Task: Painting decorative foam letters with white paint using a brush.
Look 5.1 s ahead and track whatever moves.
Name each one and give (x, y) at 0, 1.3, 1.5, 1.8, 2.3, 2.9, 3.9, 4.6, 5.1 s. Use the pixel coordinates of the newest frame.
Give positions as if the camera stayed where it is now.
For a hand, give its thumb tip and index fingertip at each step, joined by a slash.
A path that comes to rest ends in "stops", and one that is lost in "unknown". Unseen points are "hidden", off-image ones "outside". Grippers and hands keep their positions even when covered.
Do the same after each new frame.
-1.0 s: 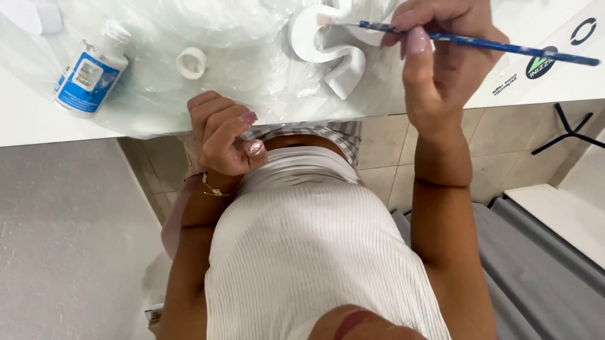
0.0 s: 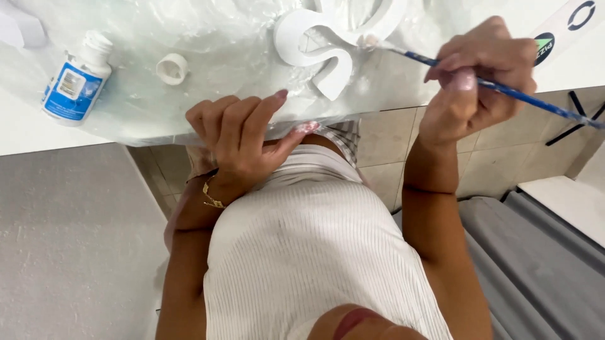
blue paintbrush: (487, 84) (521, 101) (548, 111) (364, 49) (36, 94) (302, 26) (506, 25) outside outside
white joined cursive foam letters: (336, 33) (330, 38) (323, 45) outside outside (50, 92) (122, 56) stops
small white paint bottle with blue label: (78, 85) (78, 85) (78, 85) (78, 85) (165, 67) (276, 43) (283, 48) stops
small white bottle cap: (171, 69) (171, 69) (171, 69) (171, 69) (171, 69) (171, 69) (427, 19) hidden hidden
left hand: (311, 121)/(280, 97) (316, 96)/(306, 90) (312, 118)/(294, 105) (87, 183)/(56, 184) outside (109, 171)/(80, 157) (120, 139)/(69, 109) (248, 155)/(249, 121) (251, 162)/(250, 134)
right hand: (469, 66)/(443, 68) (531, 85)/(517, 83) (556, 113)/(554, 106) (305, 53)/(318, 52) (62, 77)/(70, 104) (270, 50)/(296, 77) (431, 30)/(448, 76) (182, 11)/outside outside

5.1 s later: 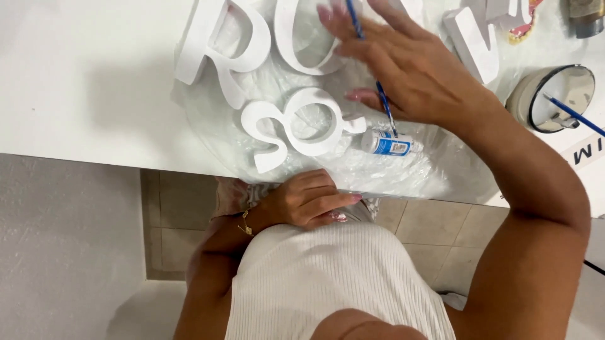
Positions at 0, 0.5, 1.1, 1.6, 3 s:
blue paintbrush: (367, 55) (429, 119) (484, 176) (506, 175) (469, 167)
white foam letter O: (313, 30) (376, 105) (429, 168) (414, 160) (414, 160)
left hand: (346, 215)/(355, 195) (344, 214)/(352, 193) (340, 211)/(349, 191) (389, 150)/(405, 154) unknown

